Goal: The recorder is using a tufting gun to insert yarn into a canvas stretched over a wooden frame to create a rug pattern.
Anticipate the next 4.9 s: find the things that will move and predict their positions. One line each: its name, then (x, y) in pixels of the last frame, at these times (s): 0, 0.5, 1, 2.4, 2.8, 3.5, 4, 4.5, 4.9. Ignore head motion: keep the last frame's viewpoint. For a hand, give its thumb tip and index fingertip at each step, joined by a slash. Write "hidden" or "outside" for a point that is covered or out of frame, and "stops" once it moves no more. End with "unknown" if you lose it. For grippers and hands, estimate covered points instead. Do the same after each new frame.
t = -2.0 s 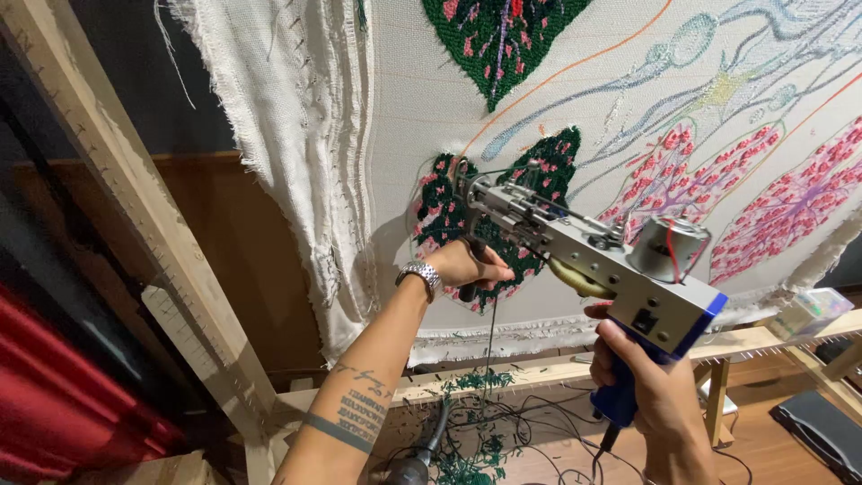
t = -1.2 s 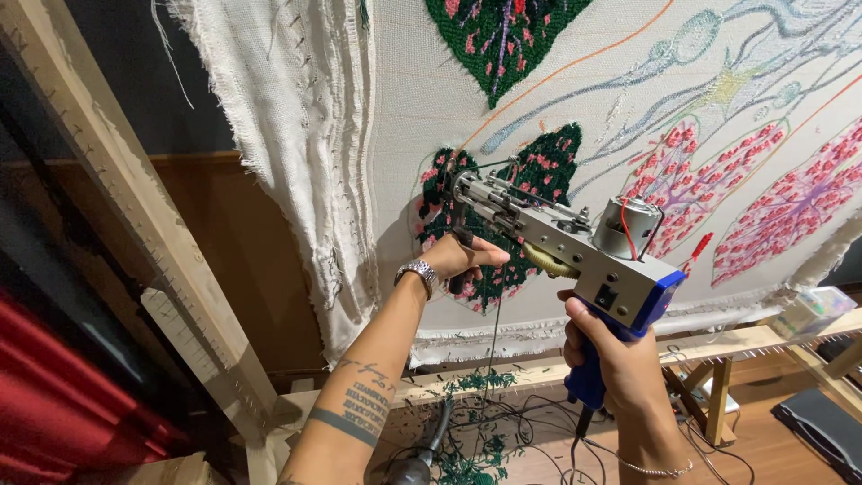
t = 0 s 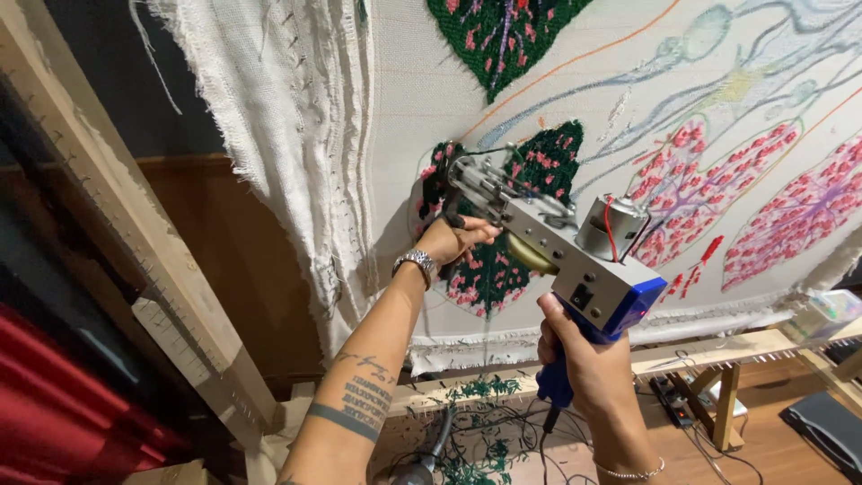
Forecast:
silver and blue tufting gun: (563, 253) (566, 257) (617, 279) (558, 258) (557, 257) (575, 256) (624, 287) (646, 305) (644, 315)
left hand: (492, 229)/(495, 227) (493, 237)/(500, 229) (525, 265)/(520, 272) (495, 239)/(495, 241) (490, 236)/(491, 240) (497, 234)/(503, 227) (525, 273)/(534, 277) (539, 290)/(537, 298) (534, 292)/(537, 292)
right hand: (546, 302)/(556, 309) (550, 309)/(549, 302) (618, 340)/(602, 326) (546, 309)/(553, 311) (543, 309)/(552, 314) (565, 306)/(559, 299) (630, 352)/(627, 352) (655, 374)/(632, 360) (646, 388)/(626, 375)

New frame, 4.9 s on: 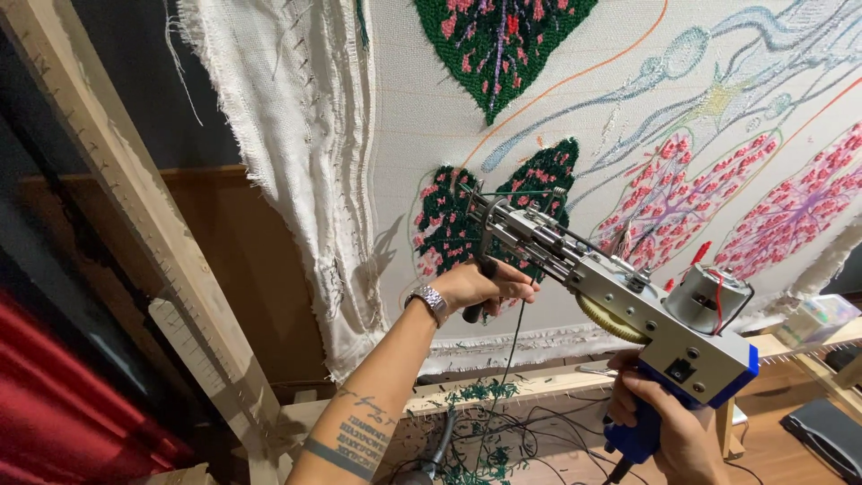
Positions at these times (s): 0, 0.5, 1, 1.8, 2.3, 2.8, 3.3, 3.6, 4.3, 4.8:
silver and blue tufting gun: (630, 309) (617, 304) (588, 277) (557, 262) (547, 258) (554, 254) (562, 251) (592, 262) (604, 278) (589, 274)
left hand: (527, 288)/(531, 289) (525, 286)/(529, 289) (513, 270)/(510, 273) (500, 249)/(499, 251) (494, 242)/(493, 246) (493, 240)/(495, 244) (496, 235)/(497, 238) (507, 254)/(511, 248) (518, 273)/(524, 270) (509, 270)/(514, 268)
right hand: (632, 378)/(614, 366) (617, 376)/(599, 355) (589, 344)/(574, 325) (552, 322)/(544, 305) (543, 319)/(537, 312) (548, 315)/(540, 308) (554, 311)/(546, 293) (588, 330)/(575, 307) (606, 345)/(591, 321) (591, 340)/(575, 318)

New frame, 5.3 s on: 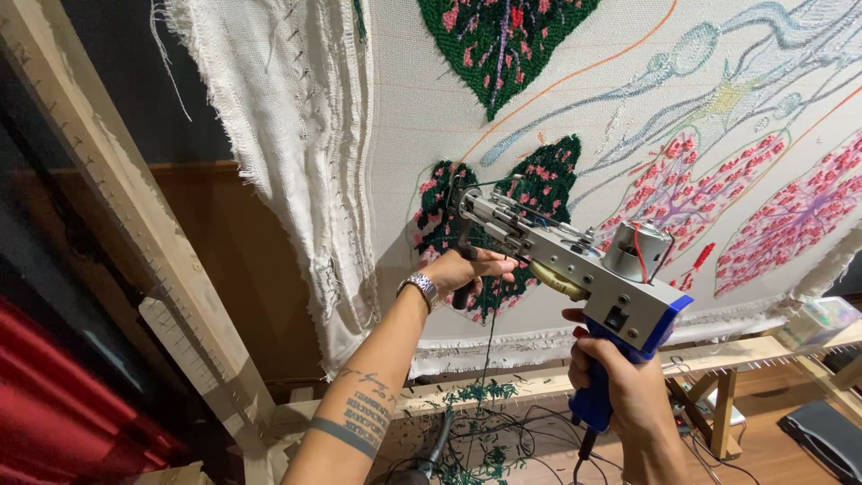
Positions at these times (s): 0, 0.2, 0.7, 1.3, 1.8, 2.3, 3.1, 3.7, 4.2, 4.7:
silver and blue tufting gun: (582, 272) (566, 265) (542, 264) (555, 259) (561, 259) (622, 278) (604, 279) (593, 276) (542, 259) (545, 259)
left hand: (509, 264)/(514, 265) (503, 255)/(502, 260) (485, 240)/(485, 247) (489, 232)/(492, 235) (489, 233)/(492, 240) (526, 261)/(532, 266) (518, 269)/(522, 269) (511, 267)/(515, 267) (489, 238)/(491, 245) (487, 237)/(488, 243)
right hand: (580, 340)/(567, 314) (563, 333)/(554, 310) (539, 325)/(533, 318) (550, 321)/(544, 310) (553, 322)/(544, 299) (625, 349)/(609, 317) (610, 350)/(591, 326) (595, 341)/(579, 319) (543, 320)/(537, 303) (543, 320)/(540, 310)

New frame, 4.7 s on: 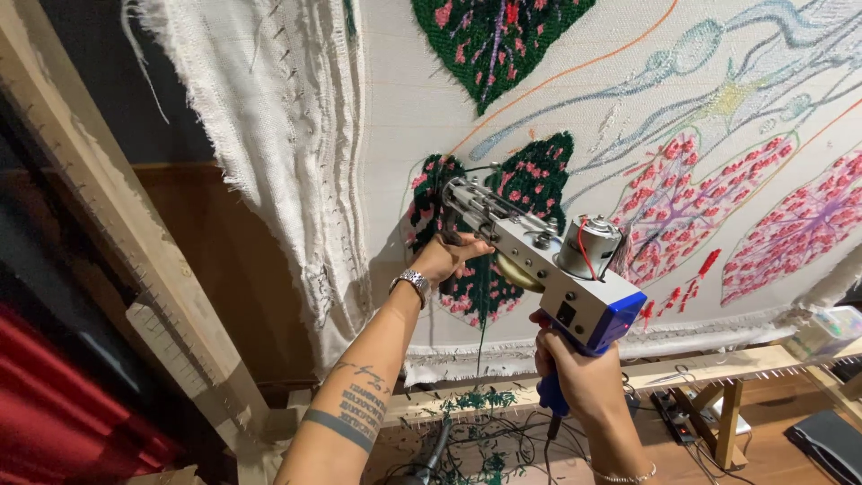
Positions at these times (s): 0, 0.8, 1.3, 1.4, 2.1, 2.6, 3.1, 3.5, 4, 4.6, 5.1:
silver and blue tufting gun: (545, 267) (558, 260) (602, 279) (617, 286) (645, 308) (648, 321) (644, 322) (643, 322) (635, 325) stops
left hand: (486, 243)/(488, 249) (487, 232)/(492, 237) (516, 260)/(525, 263) (523, 263)/(532, 265) (439, 197)/(434, 183) (438, 189)/(436, 186) (442, 191)/(441, 185) (432, 188)/(432, 180) (429, 190)/(429, 188) (435, 197)/(432, 193) (462, 221)/(431, 210)
right hand: (543, 332)/(539, 321) (553, 324)/(545, 311) (605, 355)/(590, 324) (617, 362)/(602, 325) (639, 401)/(612, 356) (640, 414)/(613, 369) (637, 415)/(610, 373) (638, 415)/(611, 375) (631, 417)/(603, 377) stops

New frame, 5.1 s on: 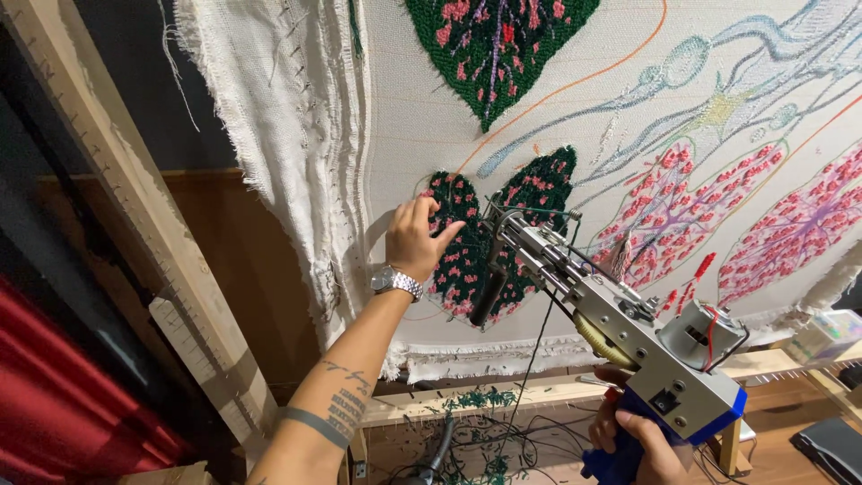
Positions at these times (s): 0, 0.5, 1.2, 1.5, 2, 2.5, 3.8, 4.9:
silver and blue tufting gun: (626, 325) (632, 329) (646, 344) (651, 349) (651, 350) (645, 353) (612, 297) (587, 281)
left hand: (464, 223)/(435, 213) (485, 275)/(496, 258) (528, 326)/(529, 328) (532, 331)/(526, 334) (523, 320)/(529, 327) (537, 333)/(526, 344) (491, 281)/(486, 280) (472, 275)/(474, 272)
right hand: (621, 413)/(600, 377) (640, 415)/(612, 386) (670, 435)/(629, 393) (676, 438)/(635, 399) (677, 445)/(634, 406) (670, 443)/(629, 403) (623, 376)/(603, 348) (595, 357)/(577, 330)

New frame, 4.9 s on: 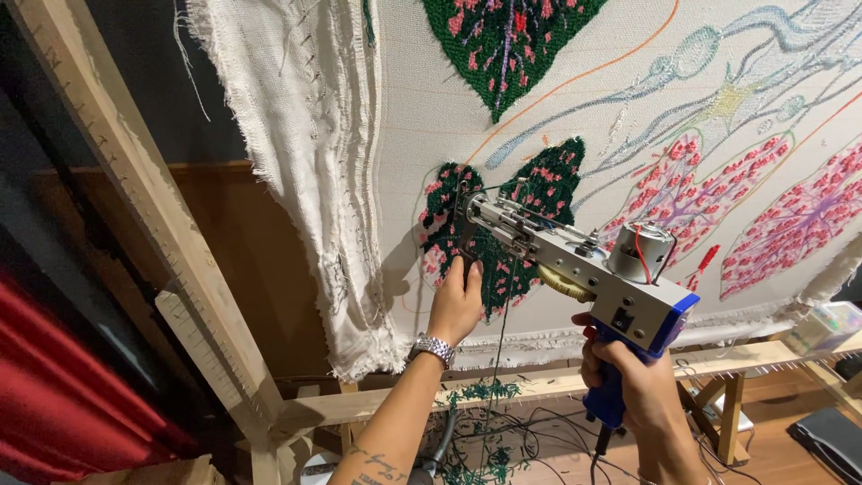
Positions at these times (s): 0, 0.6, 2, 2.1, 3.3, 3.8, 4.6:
silver and blue tufting gun: (590, 273) (538, 261) (540, 263) (542, 263) (545, 259) (558, 253) (637, 279)
left hand: (475, 268)/(476, 265) (448, 243)/(447, 249) (444, 235)/(435, 229) (444, 236)/(432, 228) (449, 226)/(434, 216) (453, 221)/(448, 219) (529, 273)/(528, 277)
right hand: (599, 349)/(581, 322) (531, 325)/(531, 312) (530, 332)/(528, 319) (531, 330)/(527, 316) (536, 322)/(537, 308) (552, 318)/(552, 299) (645, 358)/(623, 318)

